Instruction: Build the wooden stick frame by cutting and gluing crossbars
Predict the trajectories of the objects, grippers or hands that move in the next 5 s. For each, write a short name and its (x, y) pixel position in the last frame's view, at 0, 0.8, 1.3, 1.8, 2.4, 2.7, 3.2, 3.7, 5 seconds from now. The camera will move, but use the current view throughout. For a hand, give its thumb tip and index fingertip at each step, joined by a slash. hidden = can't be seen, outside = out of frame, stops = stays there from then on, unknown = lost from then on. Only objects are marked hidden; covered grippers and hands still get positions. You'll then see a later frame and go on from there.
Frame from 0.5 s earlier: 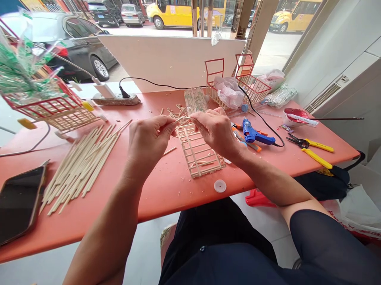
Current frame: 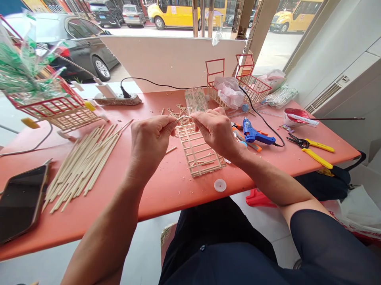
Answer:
wooden stick lattice frame: (199, 148) (200, 147) (202, 126) (203, 122) stops
angled glued wooden stick piece: (182, 119) (158, 100) (167, 105) (197, 148) (197, 155) (196, 151) (195, 145) (191, 139) (190, 141)
left hand: (176, 122)/(178, 132) (152, 111)/(159, 114) (163, 114)/(168, 120) (196, 151)/(192, 157) (194, 157)/(194, 159) (194, 156)/(192, 159) (190, 150)/(191, 154) (188, 141)/(189, 147) (187, 145)/(189, 151)
right hand: (192, 119)/(187, 120) (201, 167)/(190, 153) (204, 140)/(194, 133) (210, 123)/(204, 115) (215, 117)/(208, 113) (213, 114)/(208, 115) (204, 147)/(200, 145) (196, 142)/(198, 146) (194, 146)/(191, 147)

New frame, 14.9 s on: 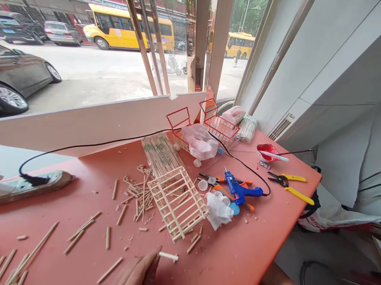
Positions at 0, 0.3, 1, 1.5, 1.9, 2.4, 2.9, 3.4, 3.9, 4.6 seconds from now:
angled glued wooden stick piece: hidden (158, 249) (139, 240) (147, 236) (168, 229) stops

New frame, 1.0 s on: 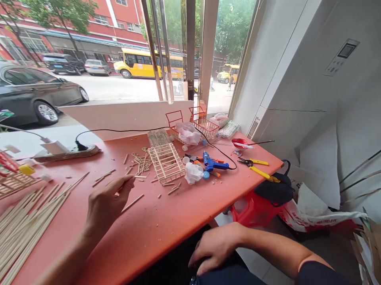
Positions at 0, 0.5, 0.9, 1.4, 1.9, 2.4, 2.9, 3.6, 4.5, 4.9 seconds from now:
angled glued wooden stick piece: (137, 177) (142, 173) (155, 177) (152, 180) stops
left hand: (131, 179)/(133, 181) (135, 175)/(136, 178) (152, 179)/(154, 182) (150, 183)/(152, 191) stops
right hand: (197, 276)/(192, 269) (149, 174)/(152, 172) (159, 180)/(158, 181) (163, 183)/(163, 185) (164, 184)/(163, 187) (165, 183)/(162, 185) (164, 183)/(163, 186) (164, 183)/(163, 186) (165, 183)/(160, 183) (164, 183)/(162, 185)

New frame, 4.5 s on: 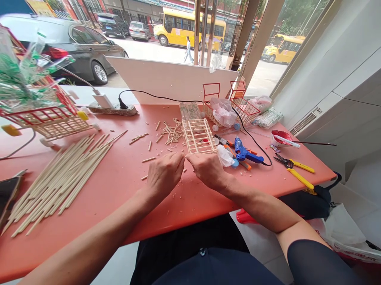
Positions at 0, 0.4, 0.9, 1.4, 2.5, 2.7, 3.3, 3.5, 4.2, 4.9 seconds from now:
angled glued wooden stick piece: (185, 156) (185, 156) (185, 156) (174, 171) (184, 159) (184, 166) (184, 180) stops
straight wooden stick: (145, 177) (145, 177) (145, 177) (145, 177) (162, 165) (161, 163) (189, 152) (185, 153) (186, 155) (181, 149)
left hand: (181, 158)/(181, 166) (181, 158)/(180, 167) (180, 158)/(180, 165) (149, 153)/(152, 154) (154, 165)/(155, 171) (153, 164)/(155, 167) (186, 158)/(186, 156) (184, 159)/(182, 158) (190, 160)/(186, 160) (190, 156)/(183, 157)
right hand: (192, 160)/(187, 159) (192, 161)/(188, 162) (192, 160)/(190, 162) (189, 166)/(195, 170) (195, 155)/(198, 160) (195, 161)/(198, 164) (199, 154)/(201, 159) (198, 162)/(195, 164) (193, 169)/(198, 167) (249, 158)/(245, 149)

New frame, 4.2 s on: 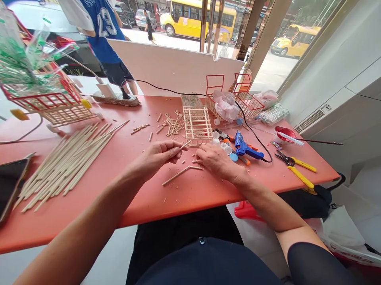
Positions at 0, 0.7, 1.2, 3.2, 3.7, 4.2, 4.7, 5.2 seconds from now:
blue hot glue gun: (245, 147) (243, 147) (259, 132) hidden hidden (219, 142) (220, 142) (244, 134)
straight wooden stick: (184, 146) (179, 139) (184, 143) (185, 142) (184, 141) (185, 141) (186, 143) (176, 135)
left hand: (188, 151)/(185, 151) (188, 147)/(182, 149) (192, 146)/(189, 149) (189, 145)/(188, 147) (190, 144)/(189, 148) (190, 144)/(189, 147) (190, 146)/(190, 148) (182, 138)/(180, 141)
right hand: (192, 162)/(198, 160) (250, 154)/(246, 145) (251, 139)/(248, 136) unknown

